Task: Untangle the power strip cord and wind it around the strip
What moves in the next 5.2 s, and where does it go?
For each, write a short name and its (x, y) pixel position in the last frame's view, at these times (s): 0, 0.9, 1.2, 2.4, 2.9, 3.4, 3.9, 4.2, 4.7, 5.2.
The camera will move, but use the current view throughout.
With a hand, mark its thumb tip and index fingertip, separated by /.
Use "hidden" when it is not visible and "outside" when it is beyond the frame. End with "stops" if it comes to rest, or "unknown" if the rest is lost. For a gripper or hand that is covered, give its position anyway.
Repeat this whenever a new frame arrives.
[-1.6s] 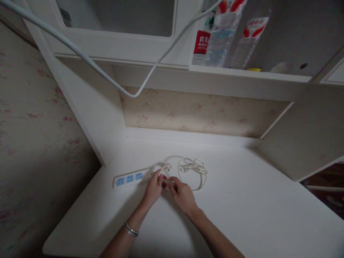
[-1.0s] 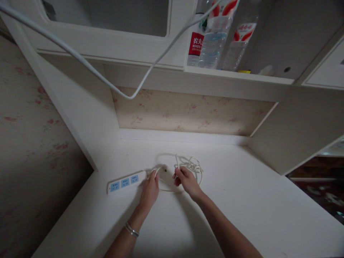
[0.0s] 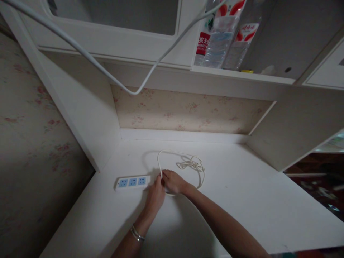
white power strip with blue sockets and cord: (133, 183) (138, 175) (136, 175) (126, 183) (126, 187) (128, 188) (129, 188) (130, 188) (129, 190) (128, 190)
left hand: (161, 183)/(163, 177) (168, 180)/(166, 184) (169, 182)/(167, 187) (171, 174)/(170, 179) (166, 171)/(167, 173) (165, 171)/(171, 171) (169, 172)/(171, 174) (164, 169)/(168, 174) (167, 174)/(168, 170) (172, 176)/(172, 180)
right hand: (162, 175)/(161, 179) (180, 174)/(183, 179) (195, 174)/(197, 180) unknown

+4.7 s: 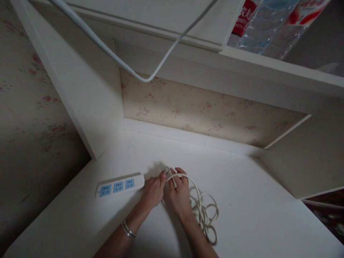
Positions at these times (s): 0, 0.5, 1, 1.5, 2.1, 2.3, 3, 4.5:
white power strip with blue sockets and cord: (120, 186) (119, 186) (119, 188) (119, 189) (116, 191) (115, 194) (120, 193) (123, 192)
left hand: (165, 177)/(167, 172) (170, 180)/(169, 183) (172, 181)/(170, 185) (173, 180)/(168, 187) (167, 174)/(165, 180) (164, 173)/(166, 173) (162, 179)/(166, 180) (164, 176)/(166, 170)
right hand: (172, 179)/(169, 170) (176, 189)/(171, 186) (194, 180)/(193, 186) (233, 176)/(230, 180) (251, 206)/(241, 200) (229, 229)/(223, 229) (166, 177)/(169, 188) (190, 177)/(179, 171)

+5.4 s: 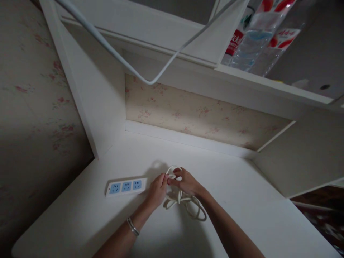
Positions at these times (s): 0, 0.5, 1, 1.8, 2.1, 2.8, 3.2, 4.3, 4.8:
white power strip with blue sockets and cord: (127, 187) (133, 183) (133, 183) (141, 174) (144, 159) (135, 151) (133, 154) stops
left hand: (167, 176)/(169, 181) (174, 180)/(178, 174) (173, 180)/(175, 180) (137, 182)/(133, 177) (145, 165)/(138, 164) (140, 153)/(133, 149) (163, 176)/(158, 181) (175, 185)/(164, 190) (173, 182)/(165, 191)
right hand: (169, 181)/(169, 182) (188, 176)/(189, 175) (213, 175)/(209, 175) (196, 189)/(192, 185) (203, 191)/(198, 189) (204, 191)/(199, 190) (200, 191)/(196, 191) (182, 178)/(178, 180) (169, 189)/(168, 196)

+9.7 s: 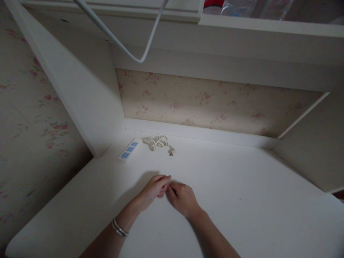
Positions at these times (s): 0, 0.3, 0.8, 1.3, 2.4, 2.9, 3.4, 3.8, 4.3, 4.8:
left hand: (172, 177)/(164, 187) (172, 177)/(164, 187) (172, 177)/(164, 187) (172, 177)/(164, 187) (170, 176)/(163, 184) (170, 175)/(163, 184) (169, 175)/(162, 184) (169, 174)/(162, 183) (163, 170)/(161, 176) (163, 172)/(163, 165)
right hand: (169, 187)/(169, 193) (170, 187)/(169, 193) (170, 187)/(169, 193) (170, 187)/(168, 192) (172, 166)/(168, 171) unknown

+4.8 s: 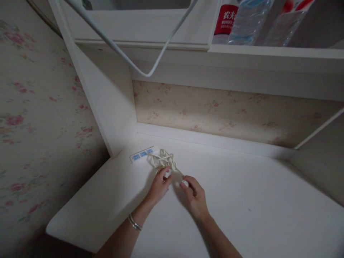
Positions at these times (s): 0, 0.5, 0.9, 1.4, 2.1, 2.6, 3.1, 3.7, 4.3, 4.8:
white power strip with blue sockets and cord: (143, 154) (144, 154) (144, 155) (145, 156) (146, 158) (147, 158) (151, 159) stops
left hand: (172, 175)/(171, 168) (170, 171)/(171, 172) (173, 174)/(174, 177) (176, 179)/(176, 182) (183, 185)/(181, 186) (180, 181)/(180, 186) (183, 186)/(182, 190) (182, 182)/(179, 187) (180, 183)/(181, 185) (178, 181)/(178, 178)
right hand: (183, 184)/(182, 180) (178, 194)/(178, 182) (185, 180)/(183, 173) (187, 176)/(179, 170) (183, 179)/(181, 173) (186, 179)/(182, 173) (186, 179)/(185, 172) (184, 180)/(184, 173) (188, 178)/(187, 177) (187, 180)/(181, 189)

